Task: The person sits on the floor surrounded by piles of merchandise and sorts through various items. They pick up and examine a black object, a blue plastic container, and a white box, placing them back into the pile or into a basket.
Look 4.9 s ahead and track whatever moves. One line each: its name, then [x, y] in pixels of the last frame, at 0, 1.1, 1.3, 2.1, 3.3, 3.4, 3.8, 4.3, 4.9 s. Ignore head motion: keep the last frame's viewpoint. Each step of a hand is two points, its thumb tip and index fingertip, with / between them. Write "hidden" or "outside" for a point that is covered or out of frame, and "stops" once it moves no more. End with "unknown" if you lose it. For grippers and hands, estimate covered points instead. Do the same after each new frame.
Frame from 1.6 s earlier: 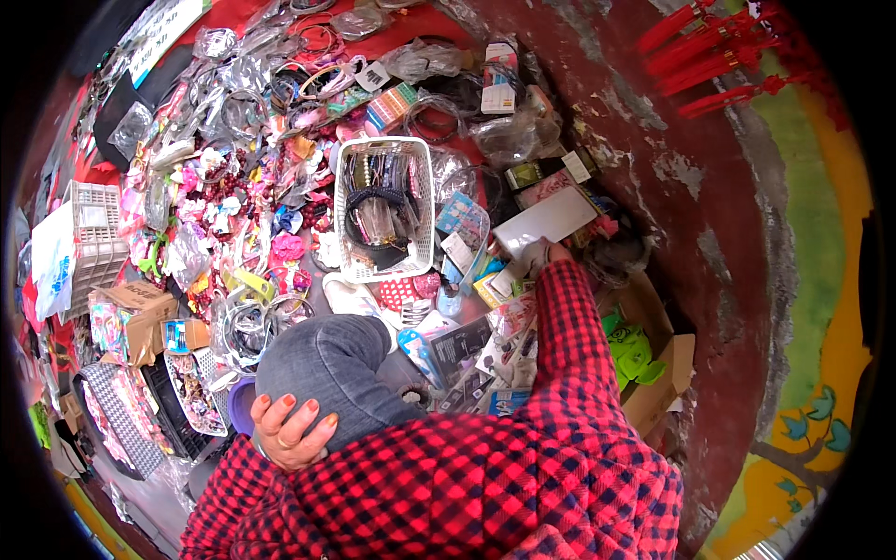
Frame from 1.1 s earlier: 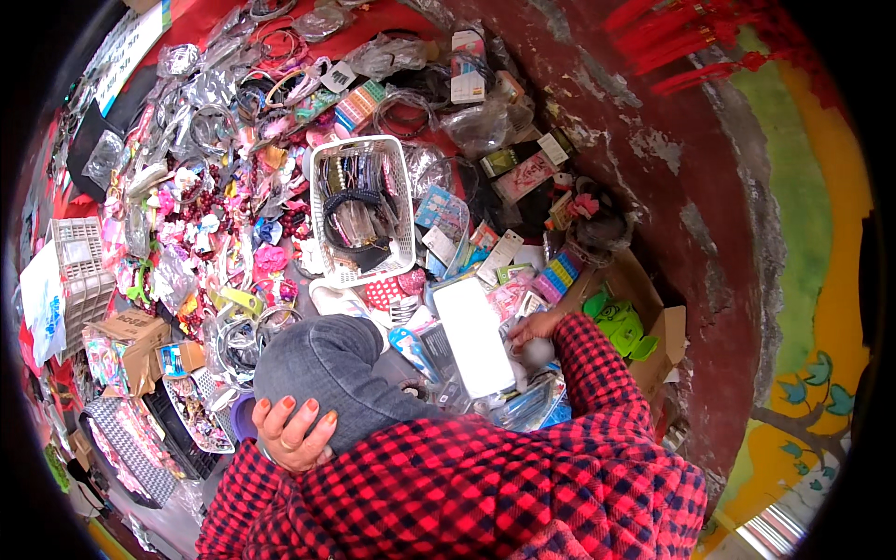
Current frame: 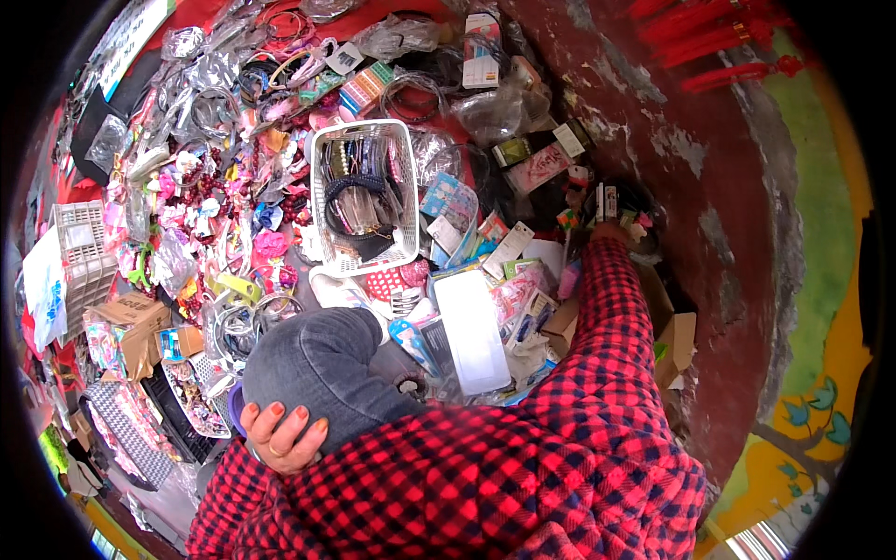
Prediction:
white plastic basket of headbands: [365, 196] [365, 196] [365, 196] [365, 196] [332, 223] stops
blue and pink blister pack: [449, 202] [449, 202] [449, 202] [449, 202] [449, 202] [449, 202] [447, 195] [519, 235] hidden
left hand: [315, 441]/[322, 428] [317, 436]/[325, 432] [319, 434]/[327, 430] [314, 444]/[323, 441] [292, 447]/[289, 453] [292, 447]/[290, 453] [294, 449]/[293, 453] [294, 449]/[294, 452] [301, 447]/[300, 452]
right hand: [600, 233]/[609, 225] [550, 211]/[552, 204] [557, 227]/[558, 222] [580, 252]/[579, 235] [392, 255]/[396, 244] [391, 256]/[399, 246] [439, 216]/[455, 206] [532, 256]/[529, 252] [455, 197]/[454, 178]

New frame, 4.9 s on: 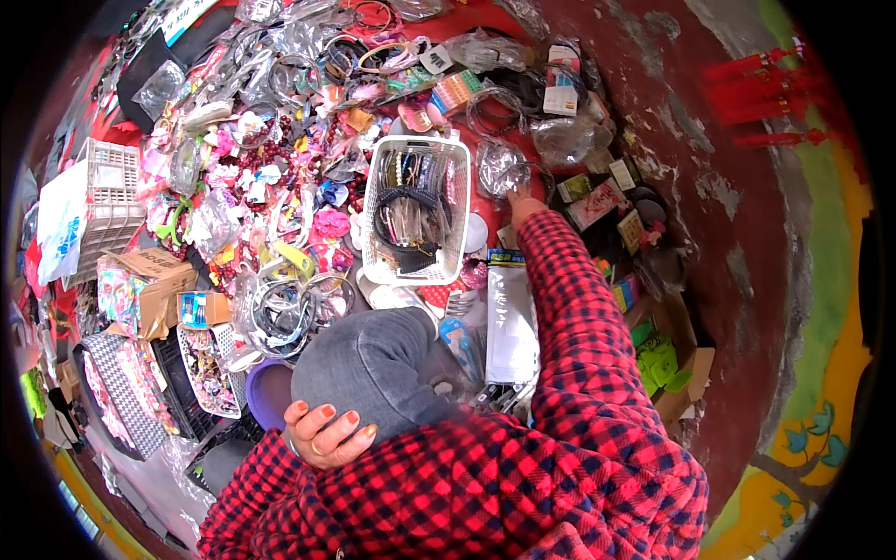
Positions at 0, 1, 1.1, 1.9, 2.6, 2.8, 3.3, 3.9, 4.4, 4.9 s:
white plastic basket of headbands: [416, 210] [416, 210] [416, 210] [417, 208] [579, 211] [589, 217] [569, 218] [560, 216] [540, 159] [540, 159]
small plastic bag of headbands: [503, 168] [494, 154] [482, 150] [270, 222] stops
crumpled gray cloth: hidden [490, 204] [479, 208] [532, 243] [560, 263] [562, 258] [544, 259] [548, 258] hidden hidden
left hand: [365, 429]/[370, 434] [364, 432]/[369, 436] [362, 432]/[367, 435] [362, 429]/[363, 435] [364, 430]/[367, 435] [364, 431]/[367, 436] [366, 431]/[366, 437] [365, 432]/[367, 437] [355, 431]/[354, 434] [350, 419]/[345, 421]
right hand: [518, 210]/[518, 193] [508, 177]/[507, 180] [488, 180]/[487, 180] [460, 236]/[465, 230] [571, 249]/[567, 247] [569, 243]/[565, 243] [552, 248]/[550, 248] [552, 238]/[551, 236] [434, 221]/[438, 194] [438, 235]/[437, 231]

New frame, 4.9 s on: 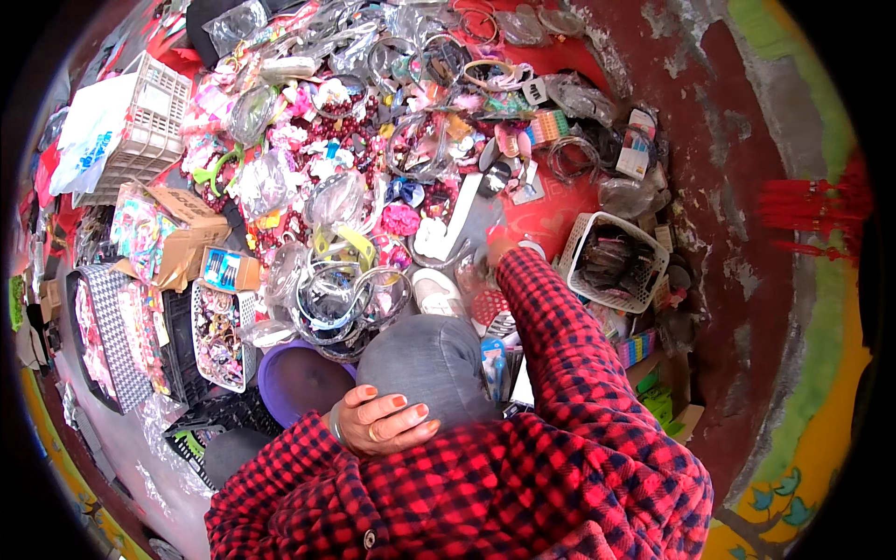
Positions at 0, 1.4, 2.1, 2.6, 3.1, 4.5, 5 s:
crumpled gray cloth: hidden hidden [530, 196] [447, 242] hidden hidden hidden
left hand: [424, 423]/[433, 426] [455, 390]/[470, 388] [457, 396]/[472, 395] [429, 418]/[446, 417] [439, 399]/[459, 401] [424, 424]/[442, 425] [432, 409]/[454, 409]
right hand: [489, 255]/[486, 250] [575, 155]/[591, 136] [548, 183]/[551, 180] [436, 223]/[430, 196] [545, 200]/[564, 177] [533, 176]/[533, 168] [618, 198]/[623, 192]

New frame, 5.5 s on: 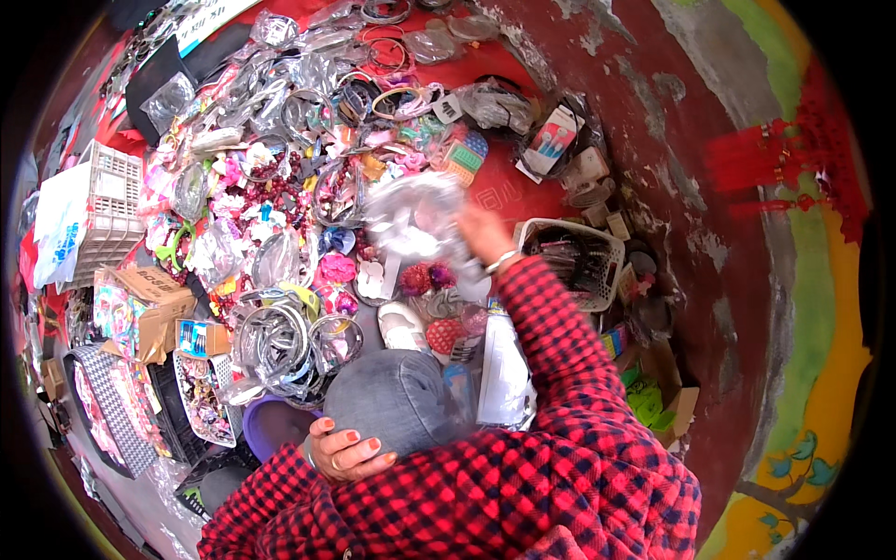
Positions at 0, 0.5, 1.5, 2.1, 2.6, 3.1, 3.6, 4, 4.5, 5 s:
white toothbrush box with pink and blue print: [550, 143] [550, 143] [550, 143] [505, 198] [496, 213] [496, 213] [496, 213] [496, 213] [461, 251] [477, 252]
large clear plastic bag of headbands: [416, 217] [328, 296] stops
bundle of thin dark headbands: hidden hidden hidden hidden [390, 242] [275, 349] stops
wrapped bundle of gray headbands: hidden hidden hidden hidden hidden hidden [502, 170] [503, 176] [482, 211] [384, 244]
crumpled gray cloth: hidden hidden [456, 217] [471, 278] hidden hidden hidden hidden hidden [402, 339]
left hand: [382, 455]/[393, 458] [383, 442]/[391, 444] [393, 428]/[404, 429] [394, 434]/[403, 435] [387, 466]/[392, 471] [382, 467]/[386, 474] [381, 446]/[385, 447] [381, 434]/[385, 425] [381, 442]/[389, 434] [380, 468]/[381, 472]
right hand: [455, 220]/[453, 215] [558, 183]/[560, 171] [444, 188]/[447, 165] [462, 228]/[463, 221] [410, 293]/[407, 290] [367, 270]/[353, 253] [484, 193]/[485, 178] [479, 197]/[481, 195] [465, 236]/[467, 237] [380, 305]/[367, 286]

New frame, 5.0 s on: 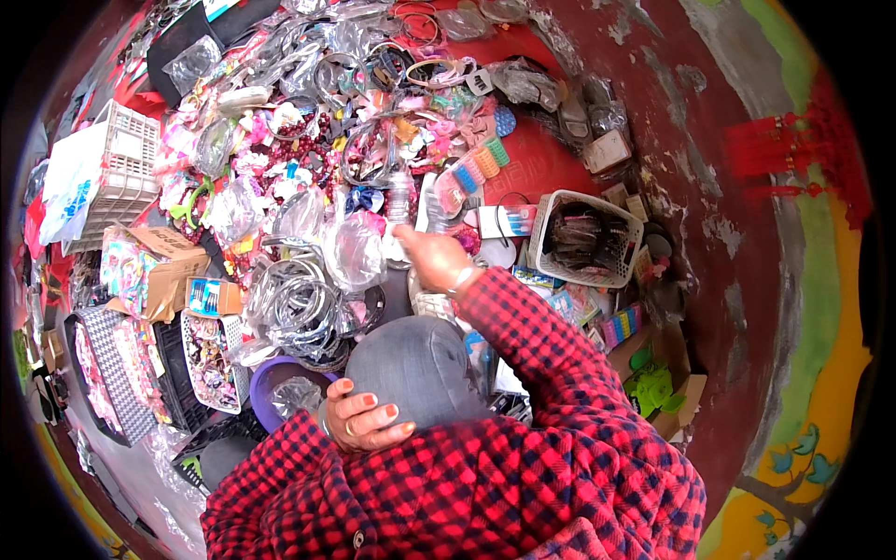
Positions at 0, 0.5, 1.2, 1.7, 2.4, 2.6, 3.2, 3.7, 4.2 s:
white toothbrush box with pink and blue print: [507, 221] [507, 221] [445, 223] [444, 218] [444, 218] [425, 206] [203, 408] [135, 427] [135, 408]
wrapped bundle of gray headbands: [417, 204] [300, 301] [300, 301] [300, 301] [300, 301] [300, 301] [300, 301] hidden hidden
crumpled gray cloth: [431, 297] hidden hidden hidden [442, 252] [440, 256] [284, 402] [223, 456] [221, 441]
left hand: [406, 424]/[410, 426] [397, 425]/[404, 429] [402, 426]/[403, 430] [399, 426]/[399, 430] [399, 429]/[403, 431] [394, 437]/[401, 427] [188, 462]/[191, 432] [173, 453]/[163, 444] [172, 437]/[163, 427]
right hand: [412, 261]/[400, 240] [499, 228]/[505, 227] [426, 269]/[427, 266] [375, 260]/[366, 245] [444, 222]/[444, 226] [432, 227]/[437, 216] [235, 379]/[208, 370] [172, 439]/[177, 412] [176, 416]/[168, 399]

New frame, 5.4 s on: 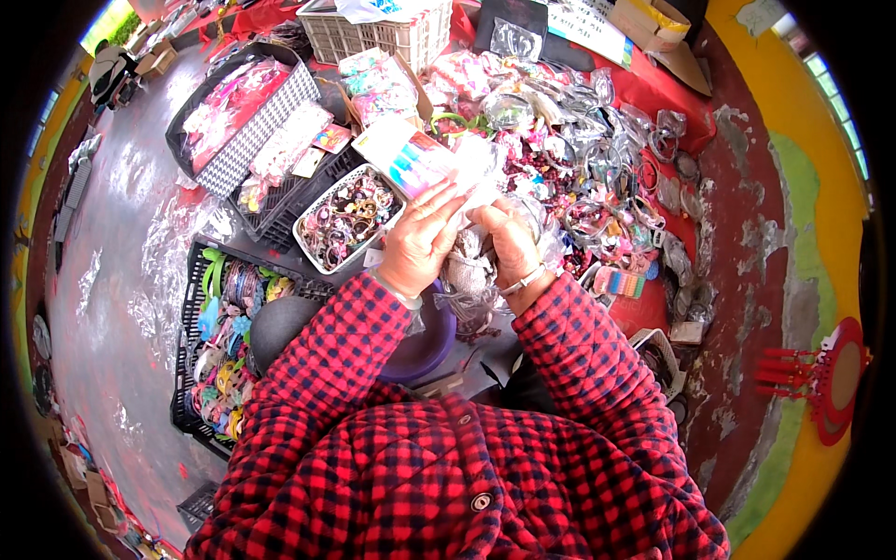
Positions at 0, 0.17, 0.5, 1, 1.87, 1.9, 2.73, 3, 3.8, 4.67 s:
white toothbrush box with pink and blue print: [416, 164] [422, 163] [458, 187] [448, 189] [451, 197] [450, 197] [485, 171] [454, 141] [504, 173] [521, 222]
crumpled gray cloth: [470, 260] [474, 260] [463, 263] [460, 263] [467, 263] [466, 263] [450, 268] [465, 263] [512, 216] hidden
left hand: [456, 217]/[464, 197] [458, 217]/[465, 196] [419, 192]/[433, 191] [411, 182]/[424, 175] [429, 198]/[435, 174] [429, 198]/[434, 175] [444, 190]/[458, 186] [399, 171]/[406, 156] [424, 176]/[438, 174] [433, 186]/[457, 179]
right hand: [476, 214]/[468, 190] [479, 214]/[472, 199] [475, 216]/[461, 206] [459, 221]/[449, 209] [463, 217]/[459, 212] [461, 218]/[458, 213] [447, 226]/[441, 214] [460, 209]/[454, 200] [551, 165]/[520, 171] [477, 234]/[480, 188]

